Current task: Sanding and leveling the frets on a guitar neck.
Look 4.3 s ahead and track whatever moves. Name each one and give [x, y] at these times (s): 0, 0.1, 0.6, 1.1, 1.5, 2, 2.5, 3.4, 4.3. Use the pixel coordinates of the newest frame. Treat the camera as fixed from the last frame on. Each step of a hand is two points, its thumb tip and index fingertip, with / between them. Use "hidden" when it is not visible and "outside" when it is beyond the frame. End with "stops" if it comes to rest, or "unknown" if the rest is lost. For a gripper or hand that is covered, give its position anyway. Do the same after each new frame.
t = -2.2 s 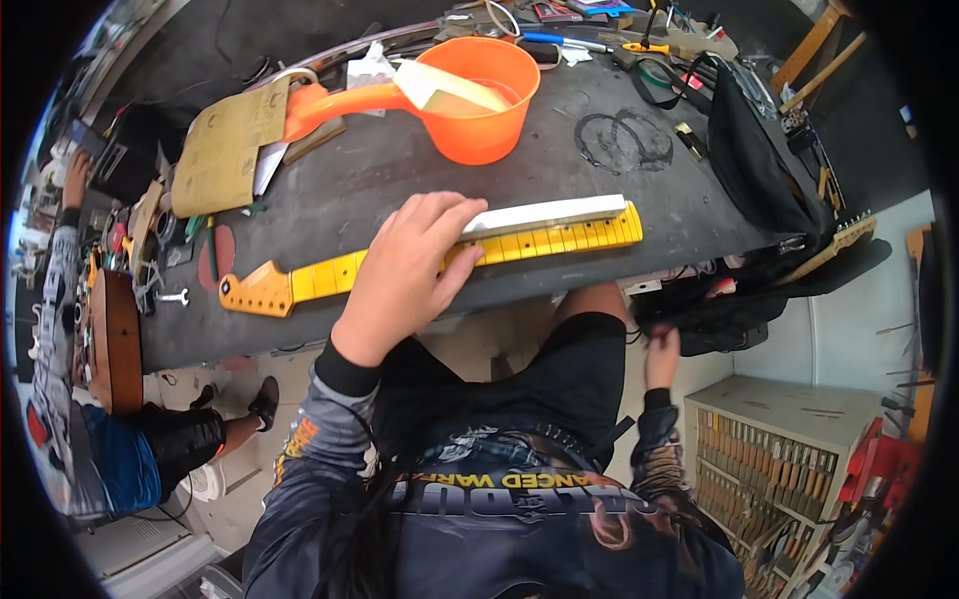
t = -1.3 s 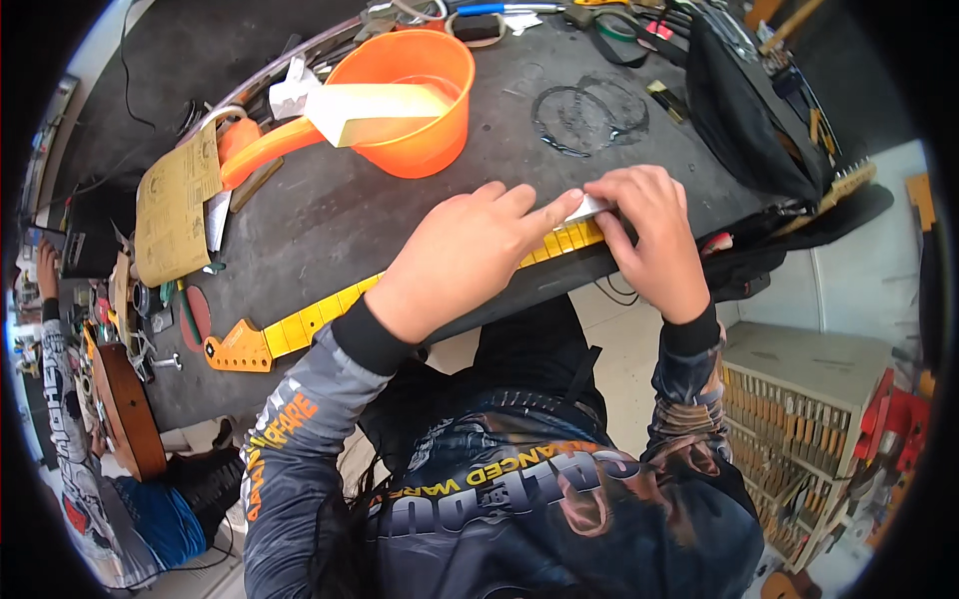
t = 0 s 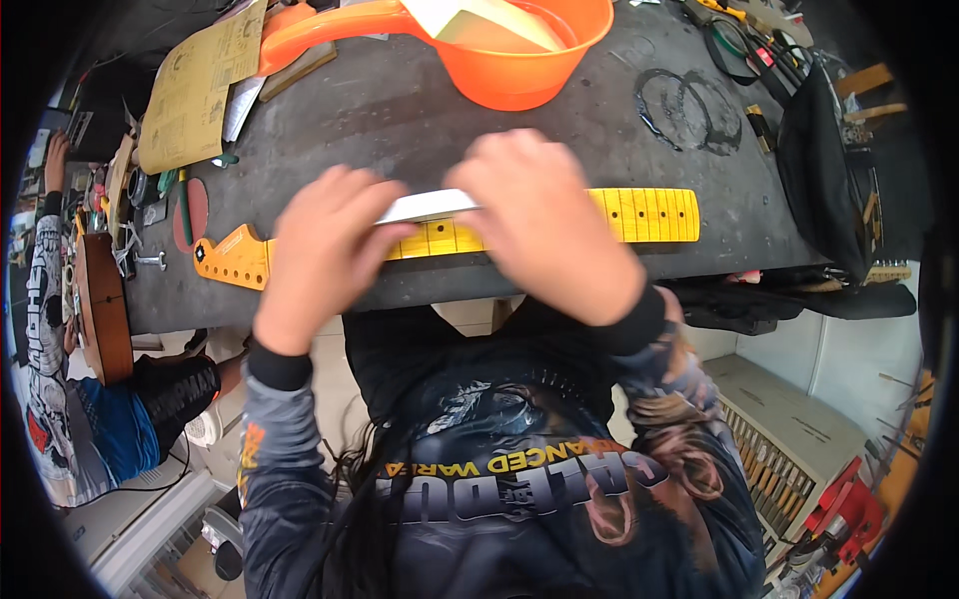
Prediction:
aluminium fret leveling beam: [424, 205] [550, 192] [382, 214] [659, 189] [351, 224] [526, 188] [532, 194] [549, 199] [348, 255]
left hand: [402, 232]/[393, 198] [531, 218]/[525, 188] [363, 239]/[352, 208] [646, 205]/[638, 190] [330, 249]/[318, 220] [514, 210]/[506, 185] [509, 216]/[502, 203] [517, 221]/[507, 212] [335, 273]/[323, 250]
right hand: [464, 216]/[468, 196] [591, 205]/[593, 180] [418, 222]/[422, 200] [698, 205]/[703, 188] [381, 234]/[383, 214] [580, 207]/[587, 182] [592, 206]/[590, 183] [609, 213]/[605, 188] [394, 265]/[383, 240]

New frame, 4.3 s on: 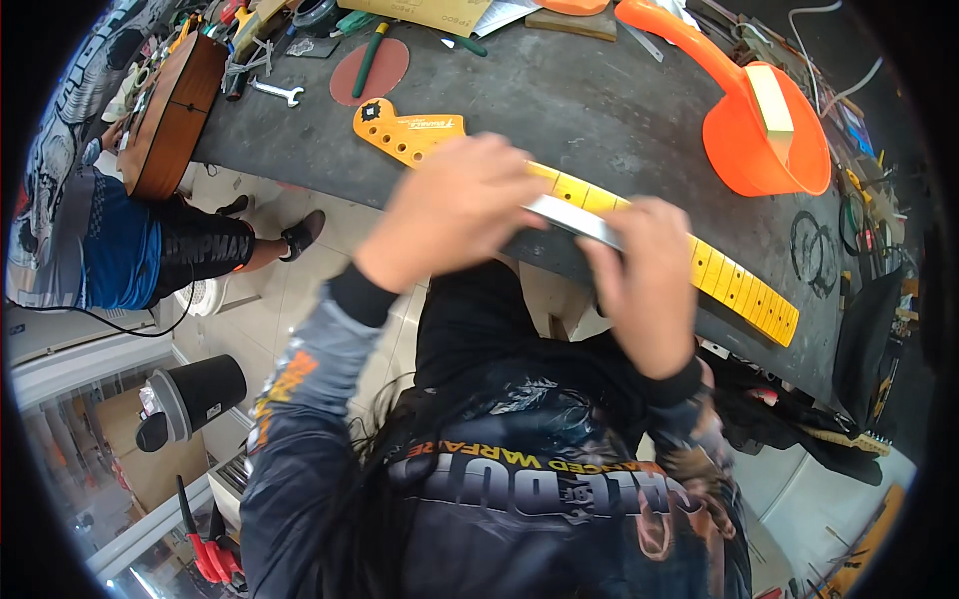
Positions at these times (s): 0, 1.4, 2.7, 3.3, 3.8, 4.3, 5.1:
aluminium fret leveling beam: [560, 213] [508, 189] [737, 264] [753, 276] [545, 168] [730, 265] [717, 274]
left hand: [533, 220]/[542, 194] [479, 199]/[477, 169] [718, 265]/[720, 258] [737, 282]/[739, 271] [506, 177]/[516, 149] [714, 276]/[720, 259] [683, 271]/[724, 256]
right hand: [591, 245]/[607, 221] [534, 219]/[551, 195] [758, 296]/[765, 278] [771, 303]/[779, 288] [575, 198]/[591, 178] [755, 297]/[766, 282] [734, 305]/[749, 287]

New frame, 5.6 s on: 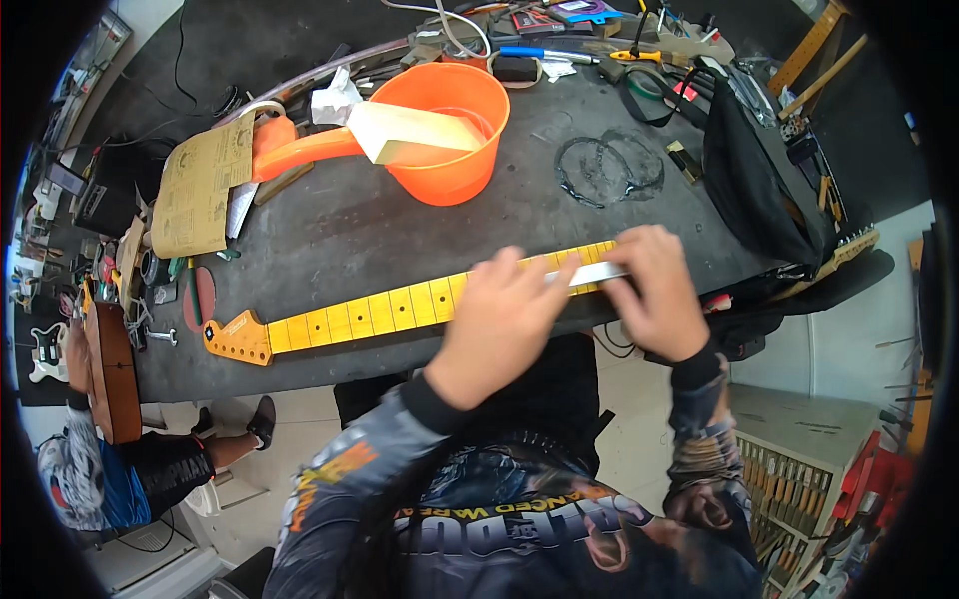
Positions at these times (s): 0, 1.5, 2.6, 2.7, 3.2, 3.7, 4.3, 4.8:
aluminium fret leveling beam: [569, 277] [584, 280] [422, 286] [516, 264] [314, 313] [575, 246] [344, 289] [342, 326]
left hand: [546, 298]/[574, 258] [565, 301]/[596, 260] [390, 306]/[408, 269] [493, 280]/[517, 247] [297, 331]/[301, 299] [536, 275]/[540, 239] [316, 316]/[369, 286] [319, 352]/[347, 329]
right hand: [609, 284]/[613, 259] [629, 286]/[631, 262] [455, 296]/[451, 276] [562, 271]/[554, 249] [343, 317]/[341, 307] [699, 202]/[685, 167] outside [465, 383]/[463, 381]

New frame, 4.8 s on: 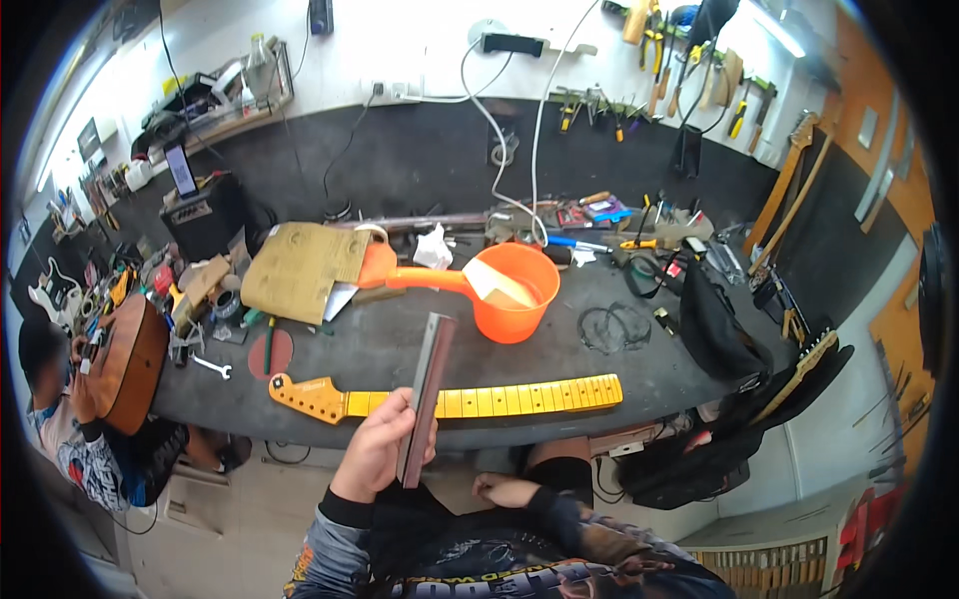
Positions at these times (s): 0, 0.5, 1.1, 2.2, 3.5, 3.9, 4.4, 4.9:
aluminium fret leveling beam: [426, 398] [453, 403] [475, 405] [477, 384] [503, 391] [451, 384] [490, 394] [501, 391]
pale yellow sponge block: [496, 286] [496, 286] [496, 286] [496, 286] [496, 286] [492, 276] [527, 250] [529, 255]
left hand: [407, 410]/[425, 404] [438, 416]/[445, 404] [465, 412]/[463, 400] [463, 397]/[461, 380] [479, 403]/[479, 388] [433, 400]/[430, 382] [475, 404]/[475, 388] [485, 403]/[487, 385]
right hand: [475, 495]/[472, 495] [455, 501]/[457, 495] [461, 498]/[465, 492] unknown

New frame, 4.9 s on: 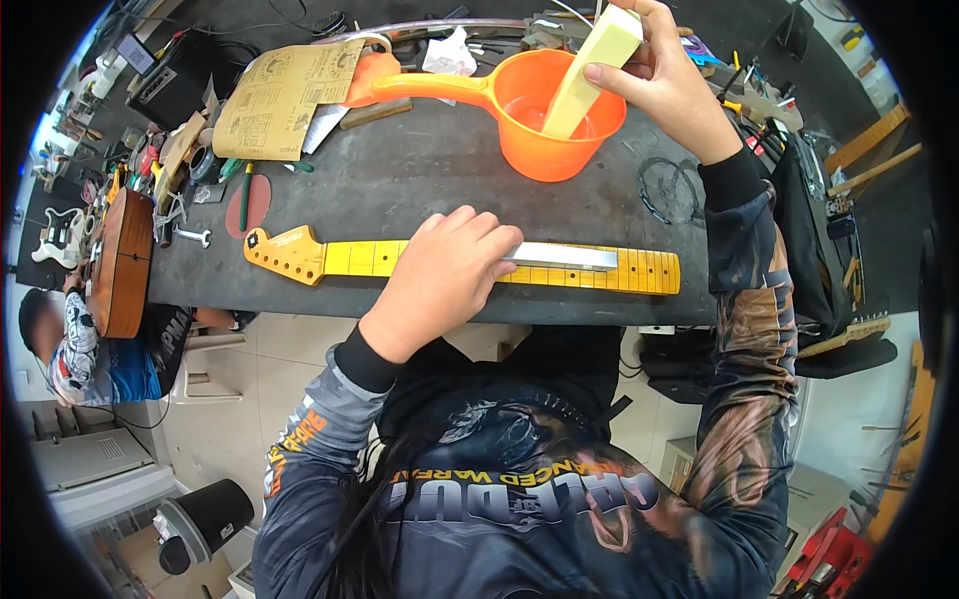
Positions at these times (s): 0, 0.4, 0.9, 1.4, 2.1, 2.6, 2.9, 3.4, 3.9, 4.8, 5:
aluminium fret leveling beam: [527, 253] [515, 254] [515, 254] [515, 254] [515, 254] [515, 254] [515, 254] [515, 254] [512, 253] [765, 259] [741, 233]
pale yellow sponge block: [590, 72] [609, 54] [592, 55] [590, 55] [587, 57] [603, 52] [608, 56] [613, 43] [591, 94] [647, 263] [608, 262]
left hand: [504, 266]/[508, 244] [578, 119]/[568, 46] [570, 114]/[573, 70] [574, 111]/[567, 74] [573, 113]/[565, 75] [596, 102]/[595, 27] [599, 101]/[596, 30] [599, 92]/[602, 21] [588, 121]/[595, 66] [654, 300]/[673, 265] [613, 305]/[632, 267]
right hand: [589, 73]/[609, 6] [604, 59]/outside [592, 50]/outside [591, 47]/outside [589, 51]/outside [599, 65]/outside [622, 64]/[644, 3] [651, 155]/[669, 126] [512, 270]/[512, 237] [765, 282]/[764, 272] [745, 259]/[743, 249]

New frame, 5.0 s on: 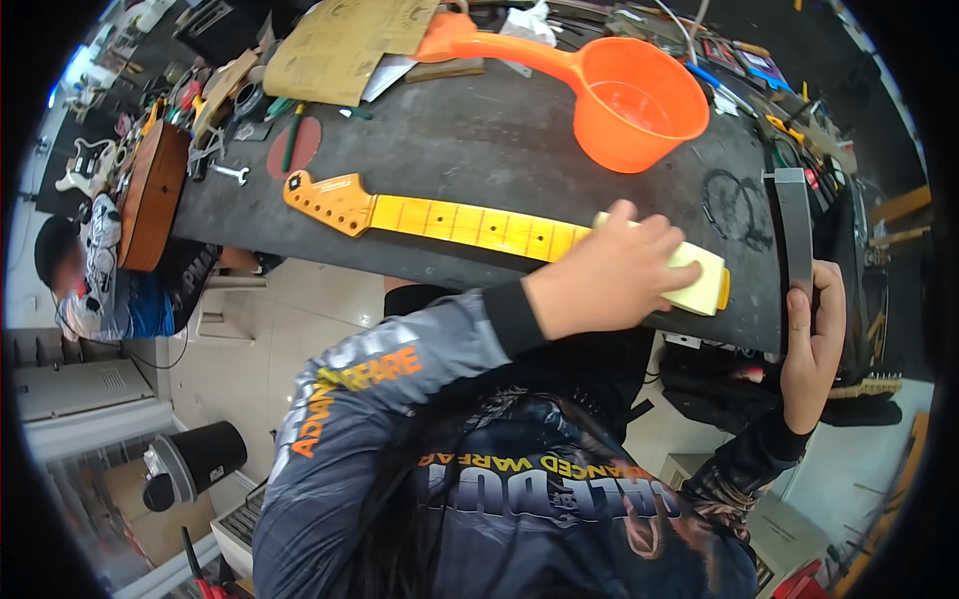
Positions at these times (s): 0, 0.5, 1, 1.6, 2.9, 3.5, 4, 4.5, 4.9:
aluminium fret leveling beam: [797, 262] [761, 234] [813, 293] [768, 217] [705, 252] [641, 255] [535, 218] [598, 232] [418, 195]
pale yellow sponge block: [662, 264] [396, 204] [681, 205] [770, 147] [673, 89] [661, 80] stops
left hand: [659, 307]/[686, 273] [406, 244]/[427, 192] [683, 252]/[710, 205] [801, 141]/[762, 74] [678, 111]/[696, 64] [625, 267]/[639, 249] [513, 231]/[521, 215] [567, 244]/[574, 227] [403, 210]/[410, 187]
right hand: [797, 288]/[796, 278] [768, 268]/[773, 256] [809, 321]/[813, 308] [784, 225]/[776, 189] [714, 279]/[716, 245] [663, 282]/[667, 252] [568, 244]/[570, 219] [626, 258]/[629, 235] [455, 220]/[462, 201]

